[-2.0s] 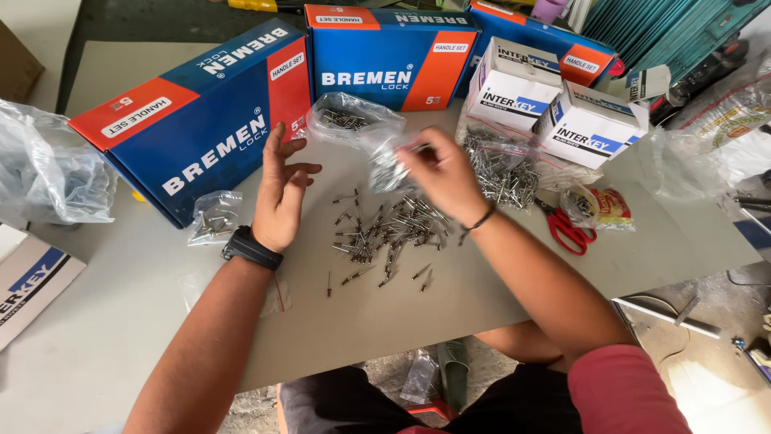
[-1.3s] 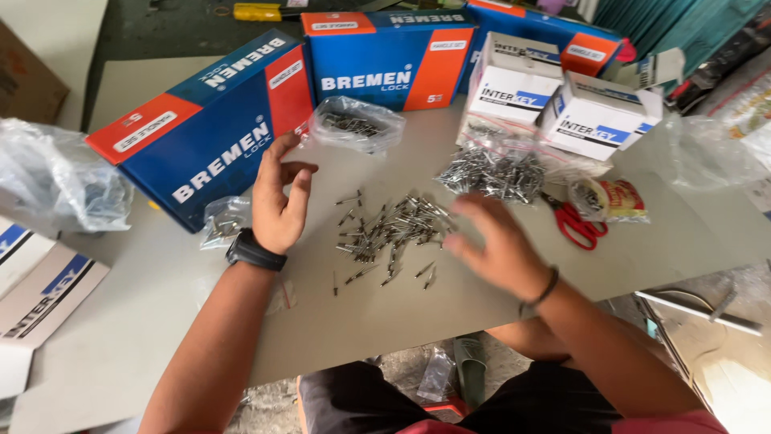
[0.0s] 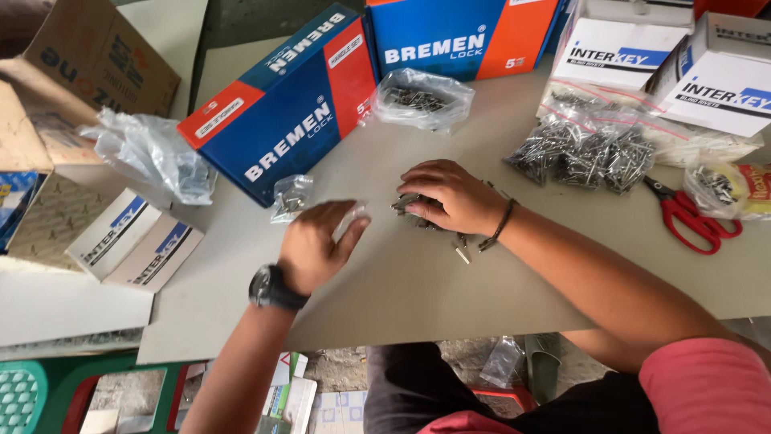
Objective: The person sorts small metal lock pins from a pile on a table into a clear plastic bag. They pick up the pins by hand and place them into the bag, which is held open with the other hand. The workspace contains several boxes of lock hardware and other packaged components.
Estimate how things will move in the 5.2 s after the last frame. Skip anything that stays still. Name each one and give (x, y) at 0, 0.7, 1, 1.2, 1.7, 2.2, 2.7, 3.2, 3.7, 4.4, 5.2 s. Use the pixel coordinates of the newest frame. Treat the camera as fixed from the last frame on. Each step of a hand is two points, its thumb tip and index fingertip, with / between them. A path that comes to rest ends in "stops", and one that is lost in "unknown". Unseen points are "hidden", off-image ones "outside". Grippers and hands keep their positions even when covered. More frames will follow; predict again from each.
clear zip bag with red seal: (352, 216) (407, 167) (400, 167) (400, 156) (407, 152) (369, 182) (416, 185) (414, 195) (406, 190) (401, 181) (403, 165)
pile of loose metal pins: (443, 217) (435, 179) stops
left hand: (369, 221)/(359, 204) (401, 158)/(375, 161) (437, 184)/(416, 177) (431, 183)/(415, 176) (414, 168)/(410, 172) (429, 197)/(421, 194) (429, 192)/(418, 139) (431, 193)/(420, 149) (424, 180)/(413, 156) (424, 188)/(426, 179) (406, 179)/(406, 178)
right hand: (411, 206)/(400, 191) (431, 164)/(434, 158) (428, 171)/(432, 171) (419, 184)/(426, 177) (426, 171)/(430, 169) (430, 175)/(439, 175) (425, 172)/(439, 174) (426, 174)/(412, 174) (409, 193)/(407, 181) (426, 192)/(418, 193) (432, 166)/(421, 175)

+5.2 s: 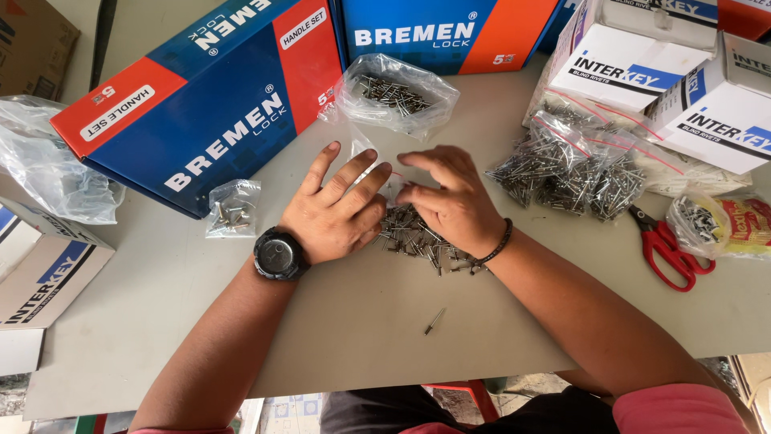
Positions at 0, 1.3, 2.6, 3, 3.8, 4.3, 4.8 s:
clear zip bag with red seal: (373, 176) (377, 163) (391, 175) (372, 210) (357, 182) stops
left hand: (379, 206)/(379, 202) (330, 149)/(336, 166) (358, 180)/(310, 119) (398, 225)/(413, 201) (385, 197)/(363, 161) (387, 197)/(360, 157) (389, 202)/(362, 140)
right hand: (410, 185)/(395, 195) (428, 184)/(410, 174) (402, 192)/(376, 159) (377, 231)/(380, 207) (509, 251)/(514, 208) (507, 277)/(508, 270) (437, 312)/(424, 300)

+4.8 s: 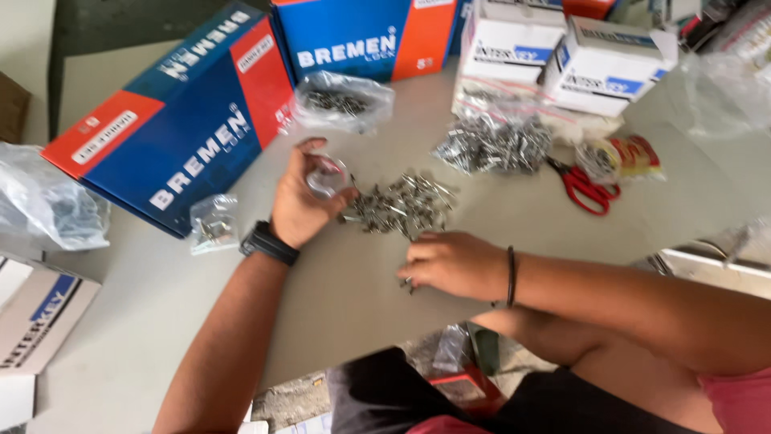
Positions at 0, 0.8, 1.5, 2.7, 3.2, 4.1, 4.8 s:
single metal pin: (406, 282) (400, 248) (347, 164) hidden hidden hidden hidden
right hand: (415, 281)/(401, 272) (416, 242)/(402, 245) (356, 160)/(347, 155) (366, 182)/(364, 183) (370, 155)/(364, 156) (362, 142)/(350, 136) (392, 178)/(391, 181)

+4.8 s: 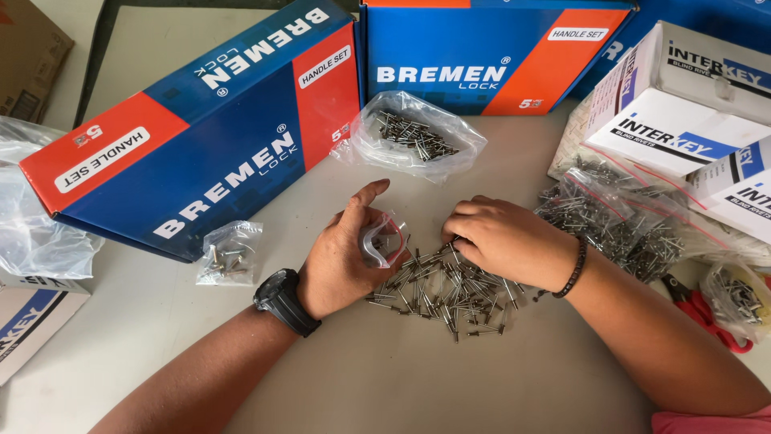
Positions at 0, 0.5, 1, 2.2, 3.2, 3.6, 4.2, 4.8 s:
clear zip bag with red seal: (384, 241) (384, 242) (388, 261) (371, 246) (386, 256) (390, 259) stops
left hand: (406, 260)/(384, 182) (405, 262)/(385, 184) (417, 284)/(403, 192) (403, 259)/(367, 176) (414, 274)/(389, 187) stops
right hand: (454, 244)/(451, 243) (455, 232)/(443, 222) (406, 262)/(399, 242) (427, 239)/(422, 239) (427, 276)/(434, 259) (427, 253)/(427, 256) (422, 249)/(406, 232) (439, 259)/(450, 262)

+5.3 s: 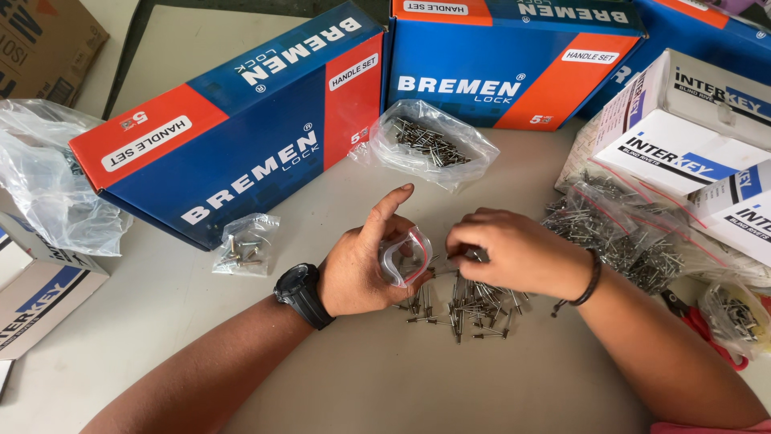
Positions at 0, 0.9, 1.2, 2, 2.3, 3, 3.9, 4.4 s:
right hand: (458, 257)/(454, 256) (459, 273)/(468, 228) (457, 273)/(460, 268) (462, 246)/(455, 240) (435, 254)/(430, 236) (449, 293)/(458, 281) (437, 243)/(436, 233) (425, 306)/(438, 239)

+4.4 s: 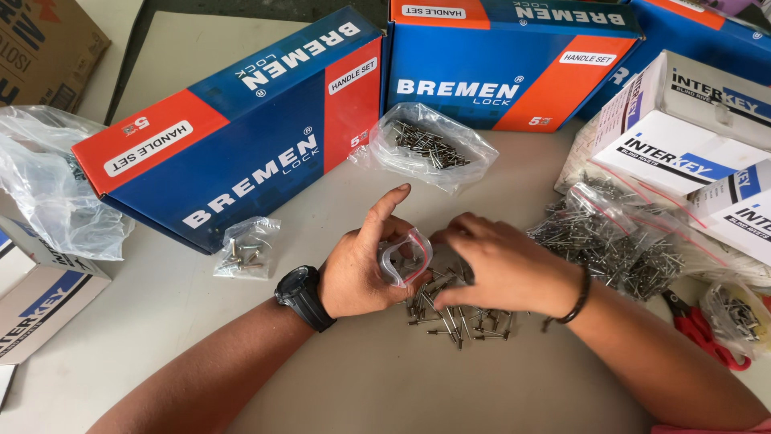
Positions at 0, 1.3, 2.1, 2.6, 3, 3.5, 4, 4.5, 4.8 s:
clear zip bag with red seal: (405, 257) (403, 251) (401, 250) (401, 250) (401, 250) (402, 251) (404, 255) (404, 254) (395, 242)
left hand: (426, 278)/(407, 187) (423, 272)/(399, 180) (421, 271)/(398, 181) (420, 270)/(398, 180) (421, 271)/(398, 180) (422, 272)/(399, 182) (424, 276)/(403, 182) (425, 276)/(404, 182) (419, 262)/(388, 171)
right hand: (425, 307)/(438, 241) (454, 237)/(452, 229) (457, 273)/(467, 269) (456, 272)/(465, 271) (457, 263)/(462, 263) (454, 265)/(455, 263) (450, 233)/(435, 223) (441, 241)/(427, 220) (423, 286)/(429, 239)

